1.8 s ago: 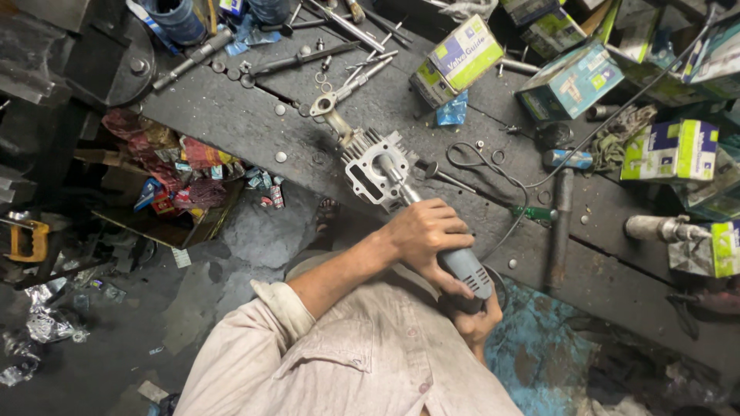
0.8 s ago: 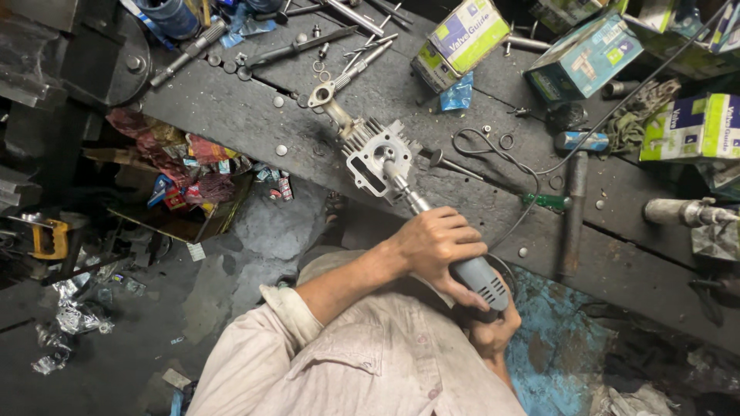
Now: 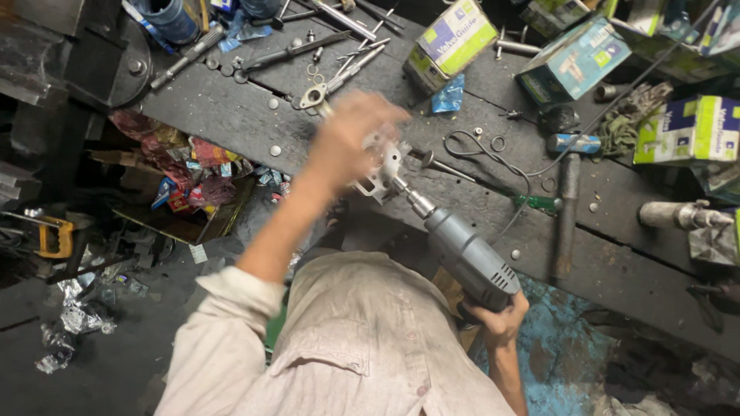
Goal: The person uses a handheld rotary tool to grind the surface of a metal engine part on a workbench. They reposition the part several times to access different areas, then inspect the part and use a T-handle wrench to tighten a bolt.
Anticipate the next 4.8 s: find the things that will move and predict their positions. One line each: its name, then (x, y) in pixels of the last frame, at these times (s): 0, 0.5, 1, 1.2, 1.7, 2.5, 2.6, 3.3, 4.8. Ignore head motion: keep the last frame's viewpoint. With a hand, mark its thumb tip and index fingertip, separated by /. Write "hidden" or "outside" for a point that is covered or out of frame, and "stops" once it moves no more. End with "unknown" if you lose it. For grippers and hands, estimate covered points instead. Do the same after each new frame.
gray electric drill with grinding bit: (466, 253) (463, 247) (471, 249) (476, 255) (473, 264) (455, 276) (449, 283) (455, 273) (486, 231)
metal engine cylinder head: (376, 162) (373, 167) (396, 138) stops
left hand: (385, 147)/(398, 121) (336, 169)/(322, 162) (422, 239)/(412, 207) (480, 298)/(491, 245) (494, 313)/(475, 261) (462, 332)/(464, 275) (462, 331)/(458, 274) (469, 319)/(475, 264) (478, 273)/(498, 225)
right hand: (471, 303)/(485, 276) (468, 298)/(483, 263) (477, 299)/(489, 267) (481, 304)/(495, 271) (476, 317)/(495, 284) (472, 322)/(485, 285) (462, 324)/(479, 287) (458, 315)/(480, 275) (481, 284)/(498, 247)

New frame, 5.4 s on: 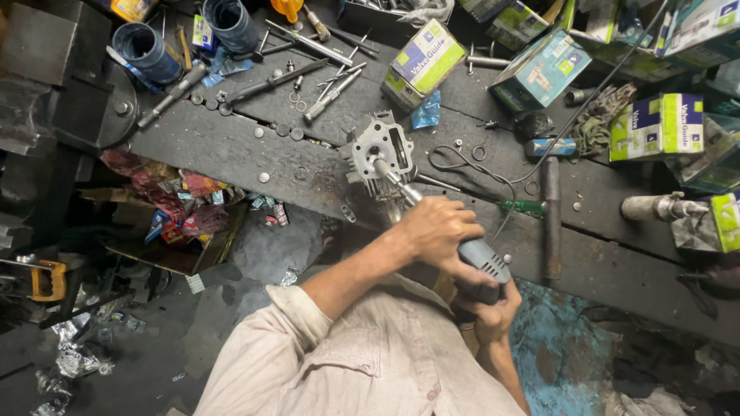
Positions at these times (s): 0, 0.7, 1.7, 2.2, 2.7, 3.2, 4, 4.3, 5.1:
gray electric drill with grinding bit: (465, 243) (476, 255) (464, 247) (471, 239) (463, 239) (463, 236) (466, 235) (461, 226) (460, 221)
left hand: (483, 287)/(463, 238) (495, 302)/(481, 253) (485, 287)/(474, 241) (490, 284)/(476, 238) (487, 283)/(466, 237) (487, 275)/(466, 232) (485, 277)/(471, 231) (477, 269)/(465, 223) (474, 267)/(465, 218)
right hand: (466, 297)/(479, 268) (475, 313)/(489, 285) (468, 299)/(482, 270) (475, 292)/(491, 265) (470, 294)/(482, 266) (471, 292)/(482, 263) (466, 287)/(484, 262) (461, 279)/(479, 254) (460, 275)/(478, 250)

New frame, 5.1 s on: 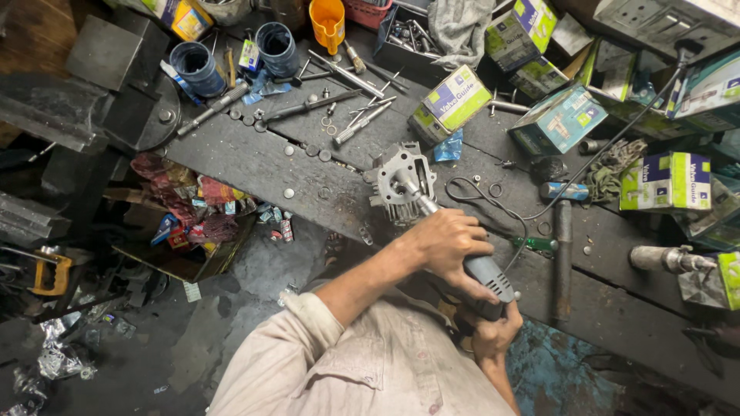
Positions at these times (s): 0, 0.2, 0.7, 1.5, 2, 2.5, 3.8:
gray electric drill with grinding bit: (472, 254) (470, 255) (468, 254) (465, 266) (462, 274) (458, 263) (467, 284)
left hand: (485, 301)/(479, 252) (483, 300)/(479, 250) (482, 298)/(476, 248) (483, 310)/(475, 262) (481, 319)/(473, 267) (474, 304)/(468, 254) (482, 329)/(476, 277)
right hand: (467, 308)/(486, 285) (466, 308)/(485, 285) (463, 305)/(482, 281) (463, 320)/(481, 295) (461, 327)/(481, 297) (458, 311)/(475, 286) (463, 332)/(485, 306)

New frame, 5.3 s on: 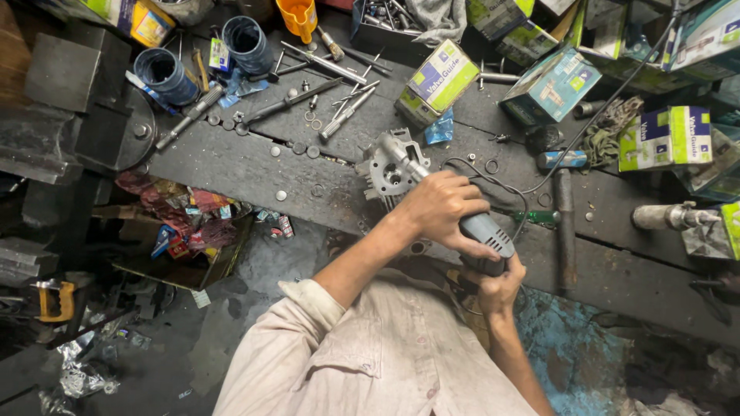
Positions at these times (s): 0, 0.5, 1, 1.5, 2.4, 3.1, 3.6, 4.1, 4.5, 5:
gray electric drill with grinding bit: (468, 220) (474, 212) (476, 207) (478, 199) (477, 198) (478, 192) (484, 195) (486, 196) (492, 202) (477, 202)
left hand: (490, 257)/(479, 210) (499, 249)/(480, 202) (503, 241)/(484, 196) (505, 238)/(488, 190) (502, 228)/(484, 181) (506, 225)/(489, 178) (511, 233)/(495, 183) (510, 230)/(493, 182) (519, 235)/(502, 188) (505, 229)/(484, 186)
right hand: (472, 268)/(488, 240) (474, 264)/(486, 235) (477, 261)/(486, 231) (482, 251)/(494, 224) (481, 251)/(489, 219) (485, 246)/(493, 217) (493, 253)/(499, 225) (493, 253)/(498, 225) (500, 258)/(506, 228) (488, 256)/(491, 225)

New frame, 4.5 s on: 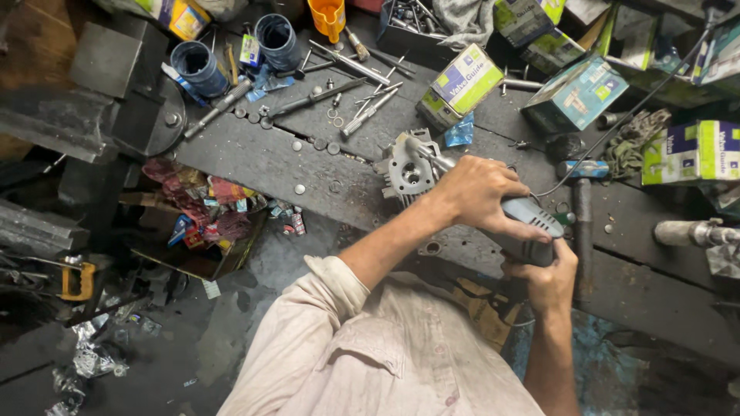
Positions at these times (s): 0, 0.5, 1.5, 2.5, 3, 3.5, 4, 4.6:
gray electric drill with grinding bit: (509, 208) (493, 207) (493, 209) (500, 200) (503, 199) (503, 198) (492, 200) (493, 205)
left hand: (535, 241)/(519, 194) (520, 235)/(501, 191) (517, 239)/(503, 191) (523, 232)/(507, 182) (524, 231)/(512, 181) (525, 228)/(516, 183) (512, 228)/(501, 183) (520, 236)/(506, 189)
right hand: (513, 265)/(521, 235) (501, 262)/(506, 231) (494, 265)/(505, 231) (504, 257)/(515, 222) (505, 257)/(517, 218) (505, 256)/(521, 217) (495, 256)/(508, 218) (501, 260)/(508, 230)

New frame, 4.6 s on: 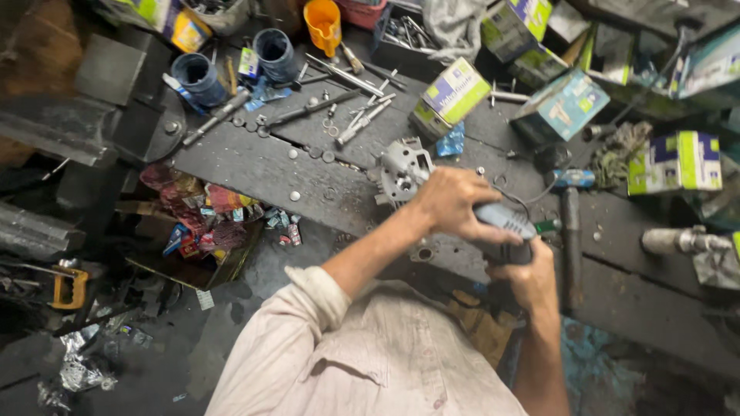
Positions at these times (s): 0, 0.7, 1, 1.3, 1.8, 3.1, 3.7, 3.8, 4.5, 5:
gray electric drill with grinding bit: (483, 213) (489, 221) (494, 224) (492, 232) (490, 239) (507, 284) (456, 270) (450, 262) (434, 199) (499, 229)
metal engine cylinder head: (404, 174) (404, 174) (404, 174) (404, 174) (404, 174) (404, 174) (405, 186) (406, 187) (398, 155) (393, 190)
left hand: (510, 242)/(495, 197) (522, 247)/(498, 201) (528, 250)/(504, 208) (528, 259)/(499, 216) (521, 272)/(498, 226) (526, 331)/(523, 276) (419, 259)/(419, 248) (423, 257)/(418, 250) (397, 225)/(399, 217) (315, 130)/(326, 127)
right hand: (493, 268)/(499, 238) (511, 275)/(510, 244) (521, 282)/(516, 250) (522, 287)/(516, 252) (507, 294)/(505, 263) (495, 336)/(512, 303) (474, 318)/(492, 269) (477, 317)/(486, 260) (500, 251)/(462, 171) (538, 292)/(535, 226)

